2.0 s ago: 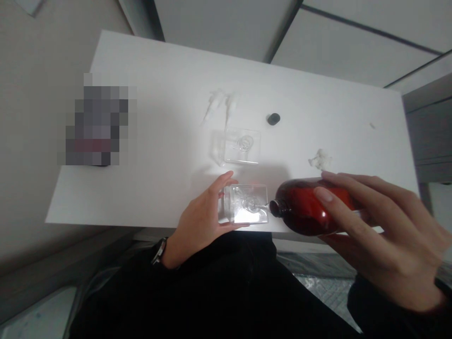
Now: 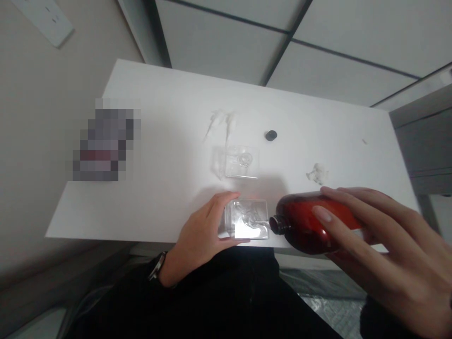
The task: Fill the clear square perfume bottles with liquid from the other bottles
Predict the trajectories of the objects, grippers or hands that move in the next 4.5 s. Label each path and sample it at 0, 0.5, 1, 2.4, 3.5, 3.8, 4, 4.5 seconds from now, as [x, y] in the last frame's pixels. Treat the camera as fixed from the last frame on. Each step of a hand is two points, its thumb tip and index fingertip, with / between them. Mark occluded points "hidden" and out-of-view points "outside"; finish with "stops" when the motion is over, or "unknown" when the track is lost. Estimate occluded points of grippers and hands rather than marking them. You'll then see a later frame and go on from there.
large red-amber bottle: [318, 222] [320, 222] [322, 223] [333, 222] [345, 222] [331, 221] [309, 222] [330, 221]
clear square perfume bottle: [246, 219] [247, 219] [247, 219] [247, 218] [247, 218] [247, 218] [247, 218] [208, 203]
left hand: [243, 241]/[239, 196] [245, 240]/[238, 196] [245, 240]/[236, 194] [246, 242]/[234, 191] [245, 242]/[234, 191] [247, 241]/[235, 191] [247, 241]/[239, 195] [211, 221]/[201, 184]

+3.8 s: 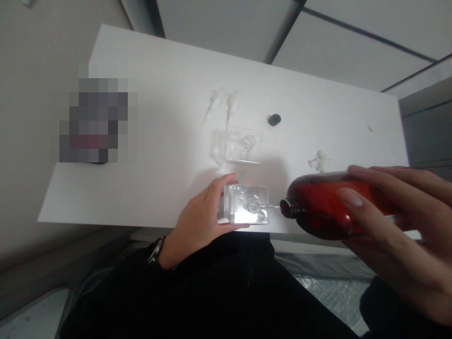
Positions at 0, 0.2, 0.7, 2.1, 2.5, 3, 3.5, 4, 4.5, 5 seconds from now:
large red-amber bottle: [335, 205] [313, 206] [332, 206] [326, 209] [327, 211] [321, 195] [324, 192] [326, 190] [326, 189] [332, 188]
clear square perfume bottle: [246, 204] [247, 204] [207, 189] [221, 143] [232, 173] [230, 185] stops
clear square perfume bottle: [242, 146] [242, 146] [242, 146] [252, 150] [263, 178] [263, 188] stops
left hand: [246, 227]/[235, 177] [245, 226]/[239, 181] [210, 207]/[200, 169] [233, 167]/[241, 106] [240, 193]/[256, 141] [239, 204]/[252, 156] [240, 204]/[253, 153] stops
right hand: [342, 222]/[342, 203] [307, 215]/[325, 185] [294, 220]/[354, 184] [283, 215]/[340, 190] [293, 213]/[345, 188] [317, 198]/[351, 181] [326, 195]/[355, 182] [332, 193]/[350, 179] [338, 192]/[340, 178] [347, 191]/[343, 180]

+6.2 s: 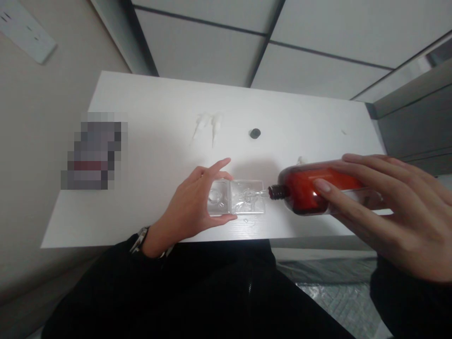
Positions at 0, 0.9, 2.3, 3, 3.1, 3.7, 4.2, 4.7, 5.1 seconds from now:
large red-amber bottle: [321, 188] [330, 187] [329, 185] [322, 183] [321, 183] [310, 183] [301, 183] [293, 187] [302, 197]
left hand: [230, 212]/[234, 164] [230, 213]/[233, 166] [230, 212]/[233, 164] [231, 213]/[233, 162] [231, 213]/[232, 162] [232, 214]/[233, 162] [231, 214]/[232, 162] [232, 214]/[233, 162] [230, 205]/[229, 152]
right hand: [337, 191]/[315, 184] [351, 192]/[325, 185] [367, 198]/[323, 192] [360, 193]/[313, 198] [361, 193]/[312, 198] [354, 196]/[299, 205] [352, 198]/[289, 198] [337, 187]/[277, 189] [286, 207]/[326, 169]

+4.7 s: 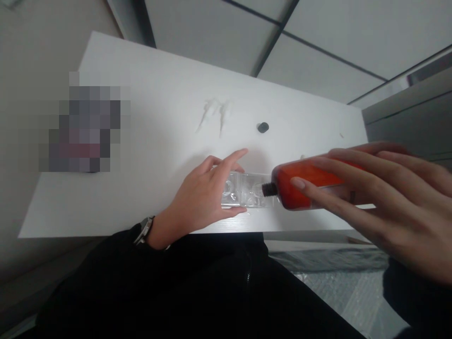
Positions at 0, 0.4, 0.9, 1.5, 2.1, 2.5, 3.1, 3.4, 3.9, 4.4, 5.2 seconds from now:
large red-amber bottle: [314, 182] [352, 208] [317, 222] [308, 185] [311, 152] stops
clear square perfume bottle: [231, 189] [227, 180] [215, 175] [227, 174] [206, 160] [206, 160] [206, 160] [206, 160] [206, 160] [206, 160] hidden
small black bottle cap: [263, 127] [263, 127] [263, 127] [263, 127] [263, 127] [263, 127] [295, 115] [347, 114] [335, 138] [312, 145] [309, 148]
white spray pump with tube: [208, 110] [208, 110] [208, 110] [208, 110] [207, 105] [207, 101] [220, 103] [211, 128] [245, 136] stops
white spray pump with tube: [224, 113] [224, 113] [224, 113] [224, 113] [224, 113] [224, 113] [224, 113] [224, 113] [224, 113] [238, 89] hidden
left hand: [239, 206]/[248, 154] [237, 197]/[244, 142] [220, 192]/[207, 119] [234, 195]/[244, 138] [225, 171]/[227, 102] [216, 112]/[212, 99] [209, 136]/[201, 96] [206, 144]/[194, 117] [225, 93]/[213, 89] [241, 103]/[241, 92] [246, 167]/[253, 151]
right hand: [352, 184]/[305, 182] [294, 202]/[346, 166] [269, 213]/[295, 178] [275, 184]/[296, 156] [285, 181]/[307, 141] [264, 132]/[263, 113] [292, 117]/[293, 110] [339, 121]/[361, 106] [336, 145]/[348, 140] [304, 153]/[324, 148] [306, 156]/[331, 137]

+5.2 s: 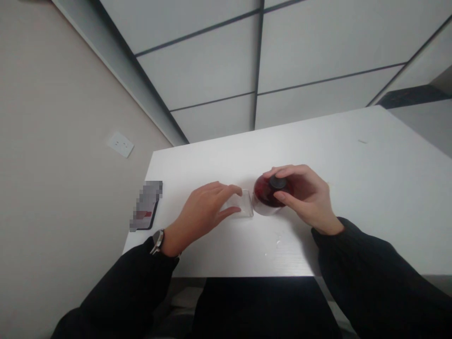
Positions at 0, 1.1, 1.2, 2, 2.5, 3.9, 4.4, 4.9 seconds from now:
clear square perfume bottle: hidden [211, 209] [211, 209] [215, 197] [210, 195] hidden [211, 191] [212, 192]
small black bottle cap: [278, 184] [275, 182] [275, 183] [271, 172] [264, 163] stops
left hand: [239, 208]/[238, 195] [223, 222]/[206, 188] [222, 223]/[207, 190] [229, 210]/[221, 184] [226, 205]/[198, 167] unknown
right hand: [270, 193]/[276, 177] [268, 192]/[269, 172] [268, 191]/[265, 177] [266, 177]/[258, 172] [312, 163]/[292, 143] [341, 202]/[333, 185] [365, 200]/[363, 201] [355, 203]/[362, 215]

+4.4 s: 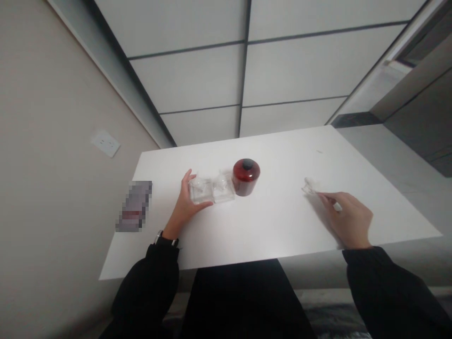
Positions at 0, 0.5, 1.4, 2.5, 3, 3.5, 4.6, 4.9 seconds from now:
white spray pump with tube: [198, 183] [198, 183] [197, 178] [195, 173] [203, 167] [224, 150] hidden hidden
left hand: [212, 203]/[190, 172] [215, 202]/[200, 177] [212, 199]/[192, 168] [211, 198]/[192, 166] [211, 198]/[192, 166] [210, 201]/[193, 170] [218, 210]/[214, 178] [222, 199]/[217, 184]
right hand: [320, 196]/[320, 198] [313, 198]/[319, 208] [196, 187]/[199, 172] [196, 176]/[192, 172] [205, 173]/[200, 169] [219, 161]/[218, 155] [214, 181]/[218, 176] [224, 188]/[216, 184]

